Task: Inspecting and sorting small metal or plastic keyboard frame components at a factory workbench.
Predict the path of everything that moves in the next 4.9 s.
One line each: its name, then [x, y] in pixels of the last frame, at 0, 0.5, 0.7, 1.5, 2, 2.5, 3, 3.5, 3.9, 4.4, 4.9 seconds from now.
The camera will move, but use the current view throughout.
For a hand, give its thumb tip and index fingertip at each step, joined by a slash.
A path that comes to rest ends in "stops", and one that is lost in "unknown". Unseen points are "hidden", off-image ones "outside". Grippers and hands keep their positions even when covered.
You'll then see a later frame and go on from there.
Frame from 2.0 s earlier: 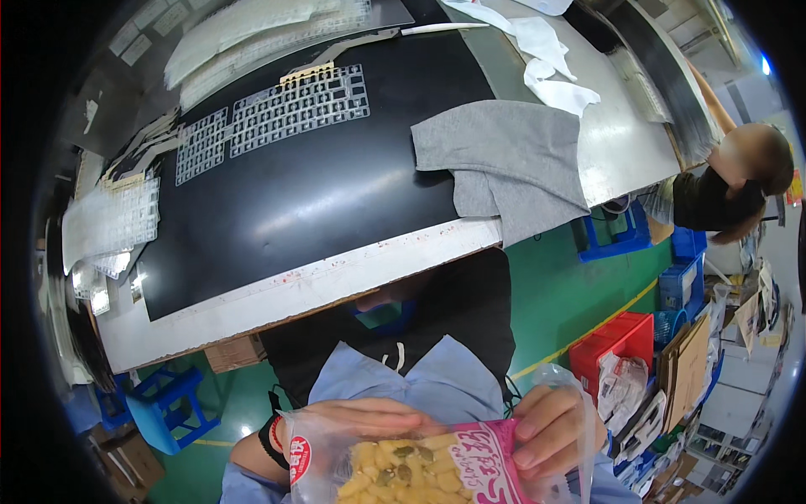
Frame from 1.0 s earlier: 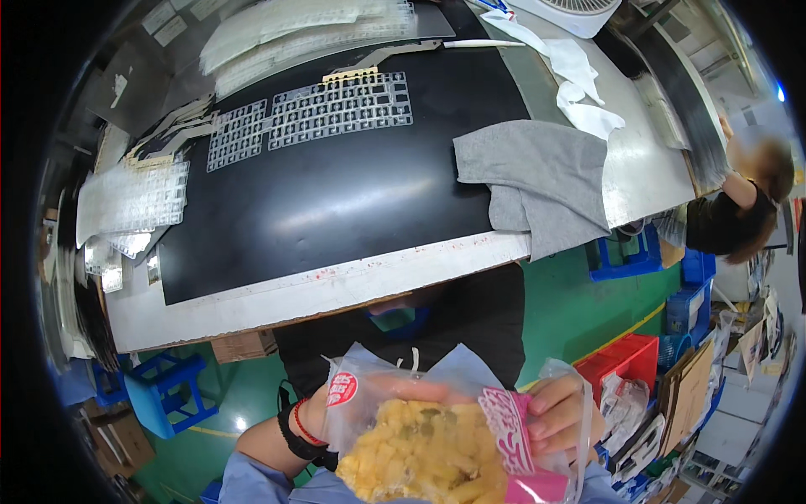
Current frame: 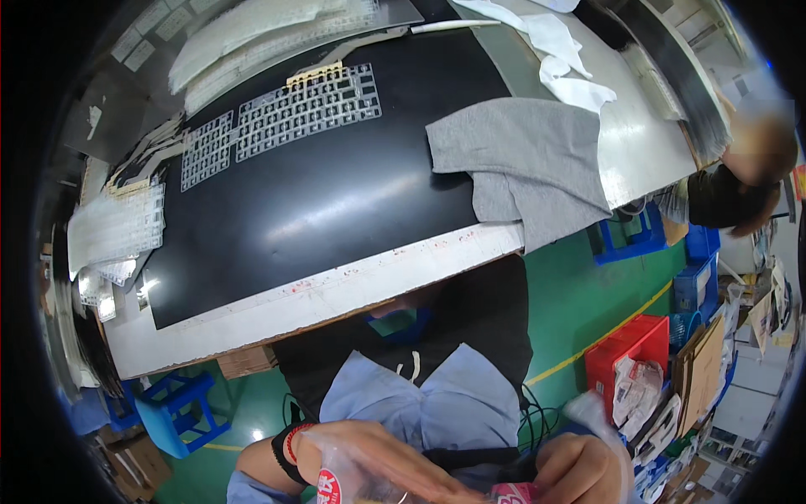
clear and pink snack packet: [485, 496] outside [441, 499] [474, 389] [541, 242] hidden hidden hidden hidden hidden hidden
keyboard membrane sheet with ribbon tail: hidden hidden hidden hidden hidden hidden hidden hidden hidden outside [161, 71]
left hand: outside/[435, 496] [333, 501]/[425, 486] [335, 495]/[431, 478] [400, 352]/[450, 349] [382, 319]/[414, 314] [296, 415]/[338, 381] [106, 119]/[123, 108] [174, 105]/[190, 99] [196, 104]/[215, 99] [194, 102]/[225, 89] [159, 105]/[197, 69]
right hand: outside outside outside [490, 414]/[511, 353] [522, 240]/[528, 225] [506, 204]/[515, 179] [491, 391]/[483, 374] [307, 12]/outside [306, 21]/outside outside [306, 8]/outside

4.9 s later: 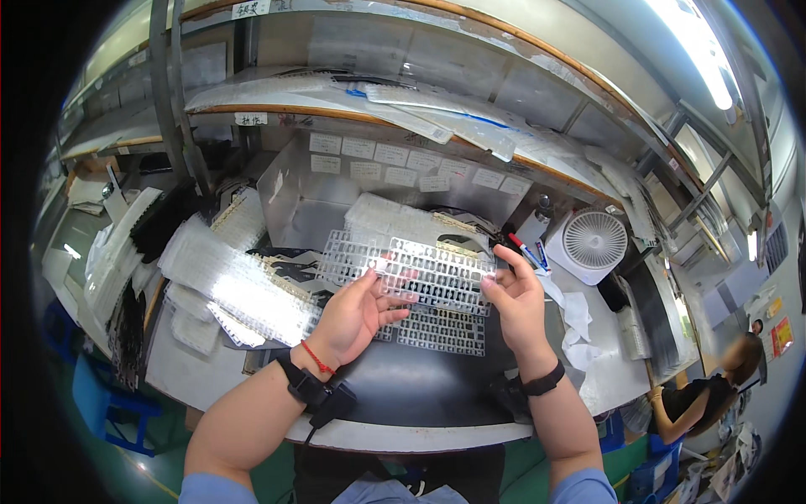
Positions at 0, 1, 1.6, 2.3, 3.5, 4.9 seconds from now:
keyboard membrane sheet with ribbon tail: [409, 271] [421, 324] stops
keyboard membrane sheet with ribbon tail: hidden hidden [390, 246] [412, 258] [414, 294] [418, 282]
left hand: [370, 268]/[398, 261] [354, 275]/[347, 257] [387, 288]/[400, 290] [371, 275]/[385, 272] [385, 299]/[389, 298] [357, 270]/[363, 280]
right hand: [483, 285]/[493, 251] [459, 261]/[474, 235] [440, 265]/[458, 228] [483, 261]/[481, 252] [490, 302]/[486, 286] [492, 295]/[488, 279]

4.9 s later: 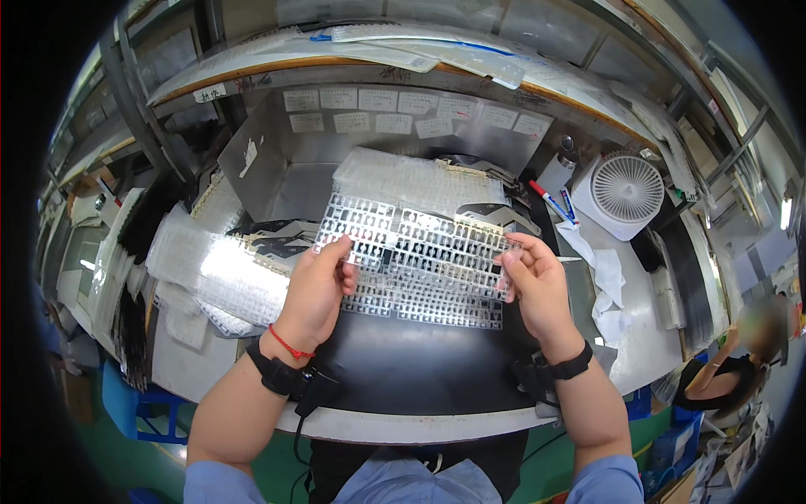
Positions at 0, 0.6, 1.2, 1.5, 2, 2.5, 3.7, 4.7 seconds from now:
keyboard membrane sheet with ribbon tail: [419, 304] [419, 304] [419, 304] [419, 304] [426, 289] [430, 274] [435, 241] [426, 192]
keyboard membrane sheet with ribbon tail: [416, 247] [410, 239] [418, 189] hidden hidden hidden hidden hidden
left hand: [344, 238]/[352, 248] [355, 241]/[371, 237] [353, 238]/[368, 231] [358, 243]/[372, 241] [357, 245]/[368, 244] [330, 231]/[340, 224] [348, 235]/[363, 243] [334, 229]/[352, 229]
right hand: [508, 257]/[504, 237] [501, 261]/[504, 228] [507, 215]/[524, 195] [486, 315]/[497, 270] [485, 309]/[486, 261] [502, 273]/[498, 258] [523, 240]/[522, 235] [490, 299]/[499, 272]

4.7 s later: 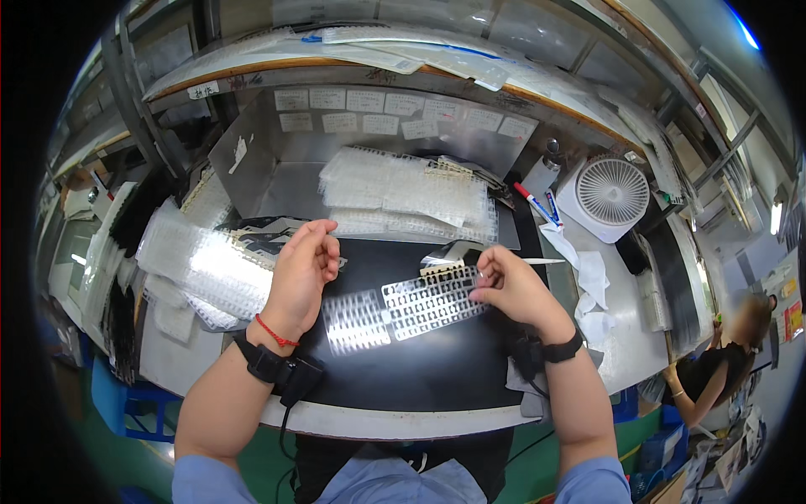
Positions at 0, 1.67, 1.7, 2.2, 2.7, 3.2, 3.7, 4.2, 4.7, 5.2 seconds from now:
stack of translucent keyboard membranes: [210, 262] [225, 275] [225, 275] [230, 276] [166, 203] [208, 169] [424, 319] [429, 332] stops
keyboard membrane sheet with ribbon tail: hidden hidden hidden hidden hidden [238, 356] [238, 356] [233, 356] [224, 356] [404, 323]
left hand: [318, 226]/[335, 226] [195, 306]/[227, 230] [198, 306]/[229, 231] [200, 294]/[228, 236] [141, 238]/[159, 183] [156, 240]/[166, 151] [426, 345]/[439, 288] [264, 358]/[239, 310] [192, 304]/[173, 282] [368, 312]/[350, 308]
right hand: [472, 298]/[481, 272] [495, 236]/[496, 226] [495, 236]/[495, 225] [495, 236]/[496, 226] [497, 237]/[498, 227] [499, 228]/[500, 220] [541, 216]/[529, 209] [545, 212]/[529, 207] [542, 212]/[528, 210] [555, 209]/[539, 205]

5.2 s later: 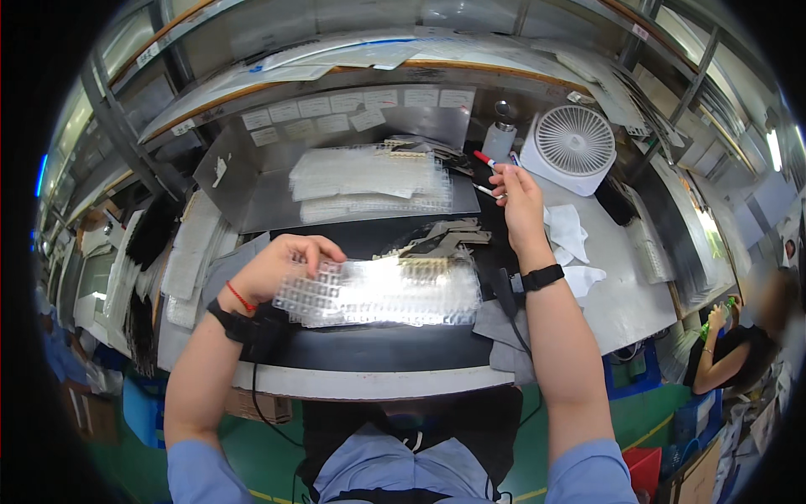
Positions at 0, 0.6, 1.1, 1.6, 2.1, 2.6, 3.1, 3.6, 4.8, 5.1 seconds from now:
clear and pink snack packet: hidden hidden hidden hidden hidden hidden hidden hidden [516, 378] [500, 405]
left hand: [326, 279]/[311, 277] [285, 240]/[288, 231] [291, 253]/[296, 210] [484, 255]/[499, 213] [321, 255]/[315, 259] [373, 418]/[376, 414] [376, 423]/[380, 423] [431, 451]/[438, 454] [426, 402]/[432, 402] [456, 431]/[468, 410]
right hand: [507, 168]/[494, 167] [491, 181]/[491, 175] [468, 197]/[468, 186] [426, 247]/[415, 210] [536, 164]/[533, 158] [523, 165]/[521, 159] [656, 315]/[649, 293] [525, 366]/[528, 364] [524, 385]/[530, 383] [521, 421]/[530, 417]

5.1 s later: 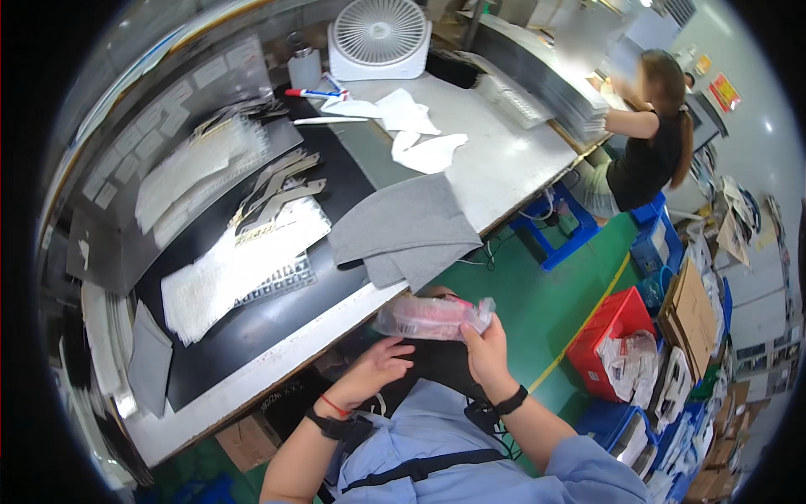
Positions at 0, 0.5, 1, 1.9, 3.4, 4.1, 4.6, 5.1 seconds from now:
clear and pink snack packet: [432, 318] [419, 359] [454, 442] [470, 473] [438, 413] [424, 403] [419, 413] [420, 411]
left hand: [402, 367]/[404, 339] [399, 378]/[403, 356] [404, 444]/[408, 427] outside/[414, 493] [399, 442]/[396, 390] [400, 431]/[388, 377] [384, 437]/[393, 386] [383, 449]/[380, 385]
right hand: [463, 323]/[470, 315] [452, 370]/[463, 351] [509, 431]/[505, 401] [555, 460]/[546, 460] [483, 401]/[491, 370] [456, 399]/[466, 364] [456, 403]/[465, 368] [473, 408]/[455, 360]

